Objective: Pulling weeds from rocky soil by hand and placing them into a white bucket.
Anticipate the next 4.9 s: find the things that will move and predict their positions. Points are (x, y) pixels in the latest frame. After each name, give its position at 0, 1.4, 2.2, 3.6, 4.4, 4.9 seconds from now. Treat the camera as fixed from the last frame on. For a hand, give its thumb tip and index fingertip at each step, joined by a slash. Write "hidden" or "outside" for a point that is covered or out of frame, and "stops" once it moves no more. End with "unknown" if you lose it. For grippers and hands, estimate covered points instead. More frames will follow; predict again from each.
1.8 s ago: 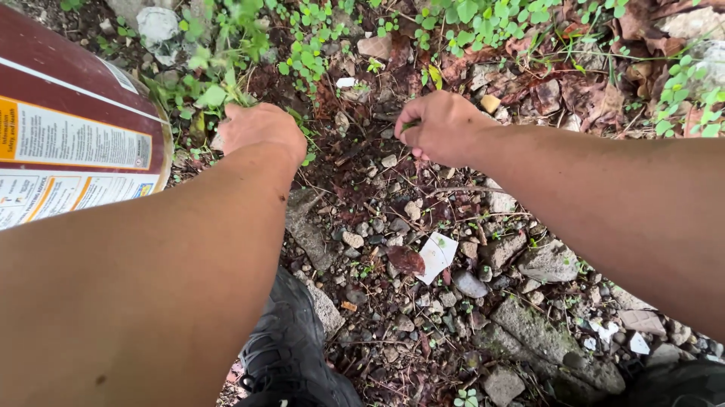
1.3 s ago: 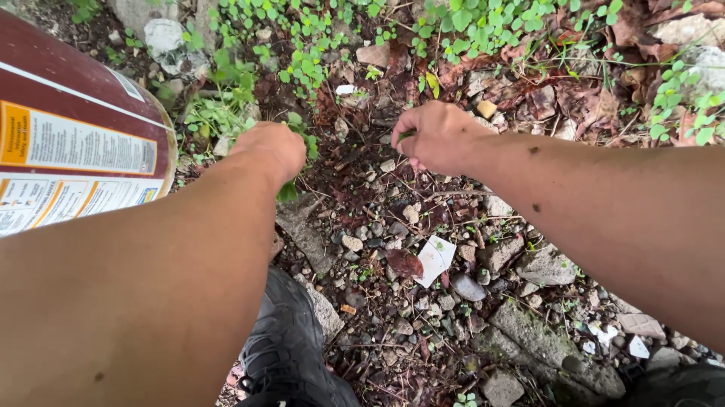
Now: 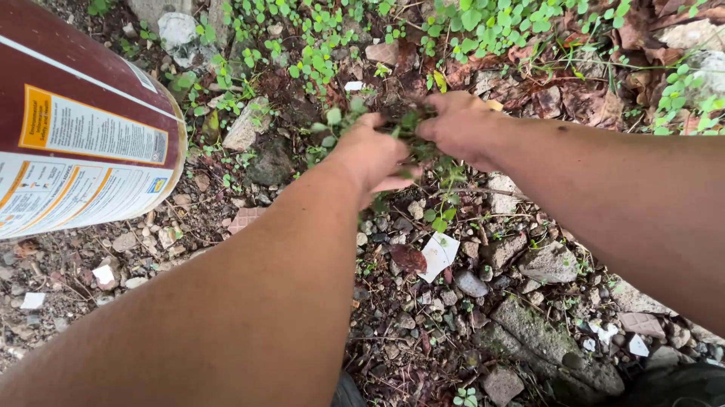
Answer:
bunch of leafy weeds: (402, 153) (421, 218) stops
left hand: (410, 147)/(399, 120) (282, 137)/(278, 130) (286, 137)/(275, 134) (319, 146)/(316, 142) (293, 121)/(251, 97) (266, 113)/(278, 79)
right hand: (419, 129)/(416, 129) (448, 153)/(448, 130) (450, 156)/(445, 137) (435, 177)/(453, 143) (436, 176)/(455, 142) (435, 176)/(444, 156)

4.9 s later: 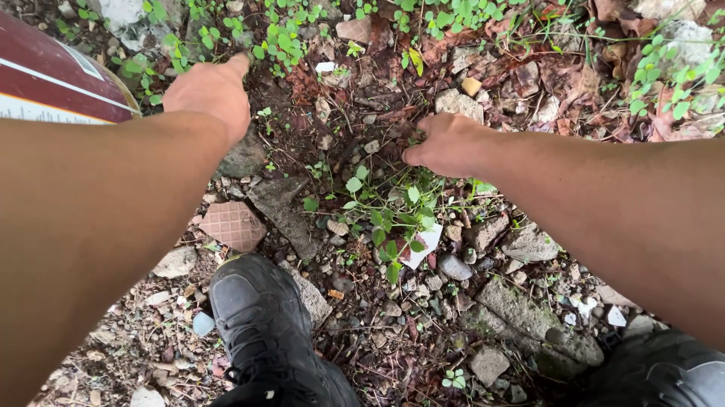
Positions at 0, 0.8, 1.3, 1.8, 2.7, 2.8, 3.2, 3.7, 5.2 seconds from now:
left hand: (226, 102)/(237, 64) (235, 101)/(184, 128) (227, 101)/(213, 104) (249, 93)/(186, 72) (221, 77)/(173, 76) (244, 88)/(171, 66) (213, 62)/(191, 67) (184, 84)/(162, 76) (175, 125)/(156, 103)
right hand: (407, 159)/(415, 138) (406, 158)/(425, 121) (404, 157)/(424, 122) (407, 158)/(416, 138) (405, 155)/(424, 119) (405, 155)/(424, 119) (407, 153)/(424, 120) stops

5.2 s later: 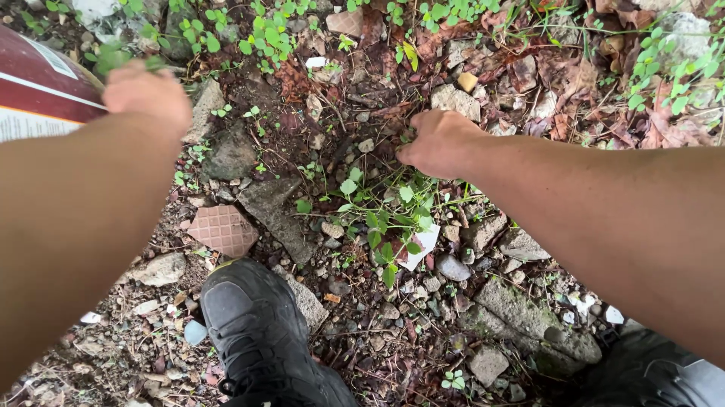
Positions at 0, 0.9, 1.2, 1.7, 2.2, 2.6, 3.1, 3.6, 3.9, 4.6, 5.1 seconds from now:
bunch of leafy weeds: (387, 208) (387, 208) (387, 208) (387, 208) (387, 208) (387, 208) (387, 208) (387, 208) (387, 208) (387, 208) (404, 208)
handful of small weed seedlings: (117, 59) (117, 59) (123, 60) (160, 107) (192, 146) (215, 174) (222, 166) (230, 156) (238, 154) (261, 124) (373, 172)
left hand: (164, 125)/(143, 102) (152, 80)/(122, 91) (143, 60)/(115, 67) (129, 122)/(110, 107) (213, 111)/(156, 136) (183, 143)/(170, 154) (159, 127)/(112, 133) (173, 100)/(137, 100) (177, 76)/(152, 72) (257, 127)/(242, 106) (371, 185)/(363, 173)
right hand: (403, 156)/(420, 124) (403, 156)/(418, 124) (403, 156)/(422, 123) (405, 162)/(406, 147) (402, 159)/(416, 126) (412, 170)/(403, 164) (397, 159)/(403, 141) (399, 158)/(416, 124) (405, 166)/(400, 152) (390, 164)/(410, 136) (406, 155)/(413, 142)

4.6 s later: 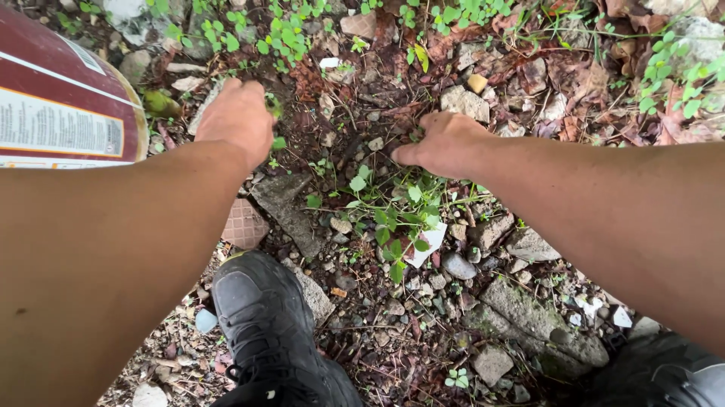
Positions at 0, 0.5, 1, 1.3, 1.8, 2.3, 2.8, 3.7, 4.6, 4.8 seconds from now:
bunch of leafy weeds: (395, 206) (413, 202) (388, 180) (292, 132) hidden hidden outside outside hidden hidden
handful of small weed seedlings: (274, 119) (383, 165) hidden hidden hidden hidden hidden hidden hidden hidden
left hand: (270, 122)/(257, 101) (380, 178)/(373, 167) (371, 178)/(367, 152) (279, 125)/(277, 91) unknown
right hand: (399, 158)/(419, 132) (415, 149)/(422, 138) (372, 130)/(373, 124) (248, 21)/(248, 49) unknown

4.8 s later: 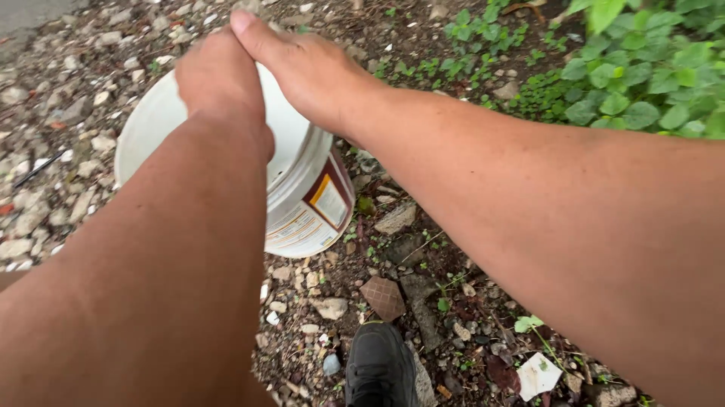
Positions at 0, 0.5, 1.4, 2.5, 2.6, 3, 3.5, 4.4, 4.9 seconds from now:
small wad of green weed leaves: hidden hidden hidden hidden hidden (474, 231) (483, 229) (518, 216) (532, 230)
left hand: (223, 25)/(242, 36) (361, 88)/(356, 88) (372, 240)/(361, 233) (367, 224)/(358, 230) (363, 227)/(362, 227) (420, 238)/(417, 233) (430, 230)/(420, 226) (447, 264)/(451, 263) (444, 227)/(449, 226)
right hand: (242, 26)/(260, 51) (395, 127)/(400, 114) (472, 252)/(471, 244) (464, 266)/(453, 254) (466, 265)/(456, 258) (475, 234)/(477, 237) (479, 239)/(482, 241) (520, 227)/(511, 226) (526, 238)/(524, 238)

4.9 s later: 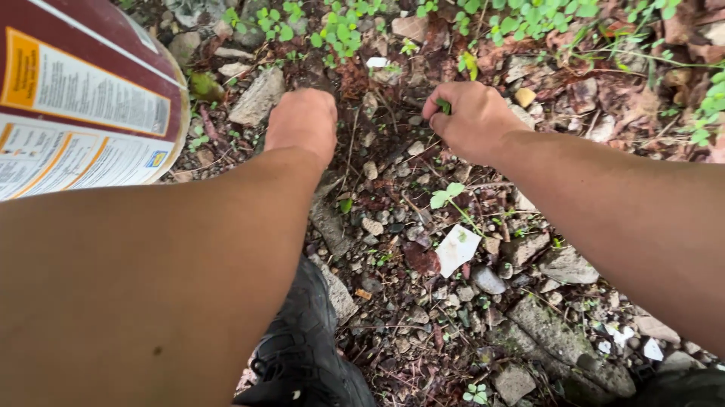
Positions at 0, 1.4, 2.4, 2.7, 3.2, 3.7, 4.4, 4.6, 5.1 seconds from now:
small wad of green weed leaves: (444, 106) (516, 133) (576, 133) (621, 140) (719, 171) (661, 179) (691, 167) (715, 157) (672, 158)
left hand: (324, 121)/(332, 117) (451, 72)/(458, 51) (474, 69)/(473, 70) (507, 104)/(510, 106) (536, 159)/(540, 156) (543, 168)/(549, 167) (537, 164)/(540, 164) (531, 166)/(535, 164) (540, 162)/(546, 161)
right hand: (438, 121)/(434, 119) (518, 150)/(516, 139) (576, 147)/(561, 135) (616, 155)/(596, 150) (693, 180)/(679, 183) (642, 184)/(644, 191) (655, 179)/(663, 177) (676, 163)/(675, 168) (647, 166)/(646, 168)

